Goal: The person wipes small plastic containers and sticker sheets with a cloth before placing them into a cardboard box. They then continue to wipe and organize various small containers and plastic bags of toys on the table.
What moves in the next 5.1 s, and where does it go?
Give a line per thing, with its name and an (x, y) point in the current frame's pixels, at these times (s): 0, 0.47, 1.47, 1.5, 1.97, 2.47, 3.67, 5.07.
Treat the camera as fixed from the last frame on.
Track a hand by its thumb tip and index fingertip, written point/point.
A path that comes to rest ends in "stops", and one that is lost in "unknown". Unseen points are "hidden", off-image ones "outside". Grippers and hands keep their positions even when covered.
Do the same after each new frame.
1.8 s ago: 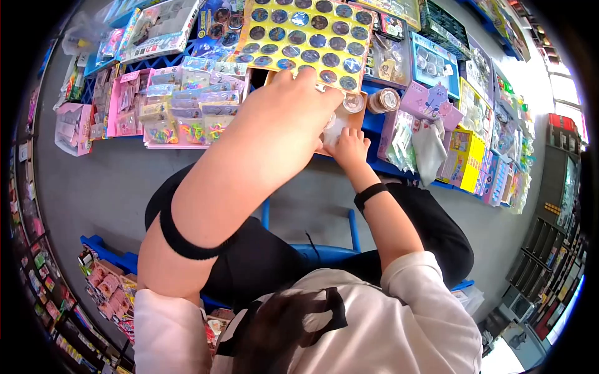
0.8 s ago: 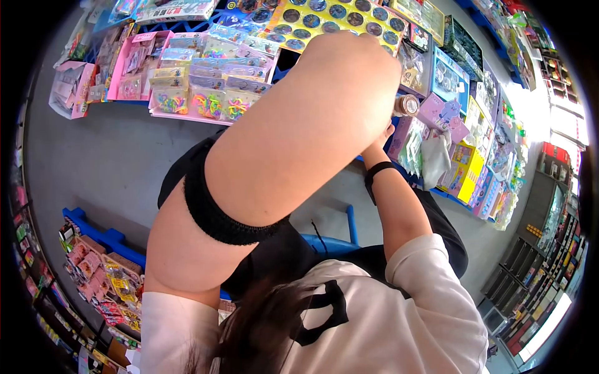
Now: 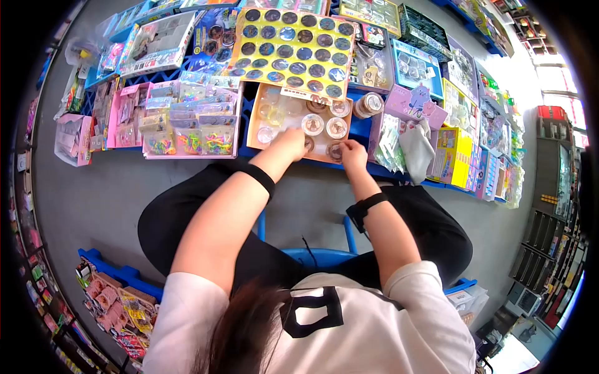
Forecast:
round container with brown contents: (373, 103) (373, 103) (397, 134) (396, 134) (332, 148) stops
round container with brown contents: (366, 107) (366, 107) (368, 105) (369, 105) (312, 143) (310, 147) stops
round container with brown contents: (360, 110) (360, 110) (360, 110) (360, 110) (360, 110) (360, 110) (361, 108) (339, 158)
left hand: (305, 146)/(302, 130) (305, 142)/(297, 133) (371, 114)/(375, 108) (369, 114)/(375, 108) (309, 155)/(320, 137) (307, 148)/(297, 129) (303, 136)/(295, 131) (295, 110)/(298, 108)
right hand: (340, 139)/(342, 139) (335, 144)/(341, 137) (390, 134)/(406, 123) (388, 134)/(405, 123) (325, 156)/(342, 135) (340, 149)/(347, 144) (356, 115)/(363, 91) (333, 165)/(341, 144)

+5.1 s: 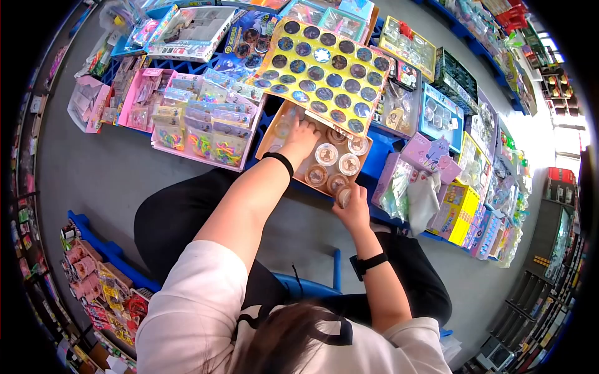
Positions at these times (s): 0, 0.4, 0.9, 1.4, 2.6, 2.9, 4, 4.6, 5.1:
orange cardboard box: (314, 151) (314, 151) (314, 151) (311, 146) (314, 149) (314, 151) (324, 162) stops
round container with brown contents: (344, 196) (344, 194) (314, 145) (312, 131) (317, 135) stops
clear containers with yellow contents: (284, 128) hidden hidden hidden hidden hidden hidden (329, 165) (330, 181)
left hand: (313, 137)/(315, 134) (296, 129)/(302, 126) (283, 149)/(298, 140) (284, 135)/(291, 125) (308, 124)/(309, 114) (285, 137)/(285, 117) (287, 159)/(288, 158) (322, 166)/(335, 155) (305, 165)/(297, 151)
right hand: (337, 202)/(350, 183) (338, 201)/(350, 180) (308, 153)/(318, 130) (307, 138)/(315, 119) (319, 169)/(321, 155) (303, 168)/(306, 159) (335, 192)/(334, 188) (344, 165)/(339, 161) (339, 176)/(340, 172)

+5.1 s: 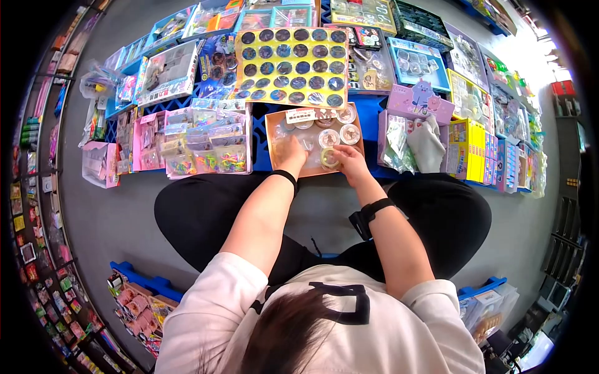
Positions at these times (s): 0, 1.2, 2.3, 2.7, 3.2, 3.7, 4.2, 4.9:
clear containers with yellow contents: (330, 157) (325, 154) (329, 145) (316, 149) (335, 137) (327, 134) (339, 137) (334, 139)
left hand: (305, 151)/(293, 141) (291, 162)/(294, 156) (288, 142)/(285, 137) (301, 143)/(297, 138) (283, 123)/(274, 125) (287, 135)/(280, 135) (291, 142)/(288, 129) (281, 138)/(289, 125)
right hand: (333, 149)/(333, 145) (330, 148)/(328, 139) (333, 144)/(333, 137) (320, 144)/(317, 139) (343, 129)/(338, 124) (332, 127)/(329, 124) (346, 131)/(342, 128) (340, 131)/(337, 129)

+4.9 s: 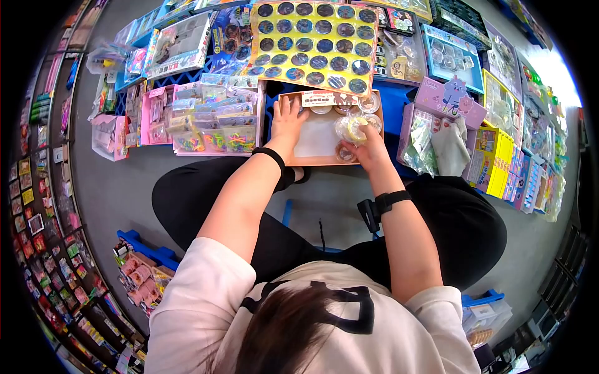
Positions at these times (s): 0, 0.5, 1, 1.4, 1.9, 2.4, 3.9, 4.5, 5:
clear containers with yellow contents: (352, 129) (352, 130) (350, 131) (311, 123) (308, 131) (299, 133) (297, 153) (300, 152) hidden
left hand: (295, 120)/(305, 108) (292, 122)/(303, 109) (300, 118)/(304, 109) (297, 113)/(300, 109) (285, 119)/(288, 113) (282, 117)/(281, 110) (285, 136)/(288, 132) (294, 123)/(297, 119) (369, 163)/(371, 154)
right hand: (360, 122)/(357, 118) (360, 125)/(358, 120) (357, 126)/(355, 121) (317, 119)/(315, 114) (314, 127)/(317, 126) (302, 130)/(307, 129) (297, 150)/(304, 140) (309, 142)/(317, 136) (402, 162)/(422, 136)

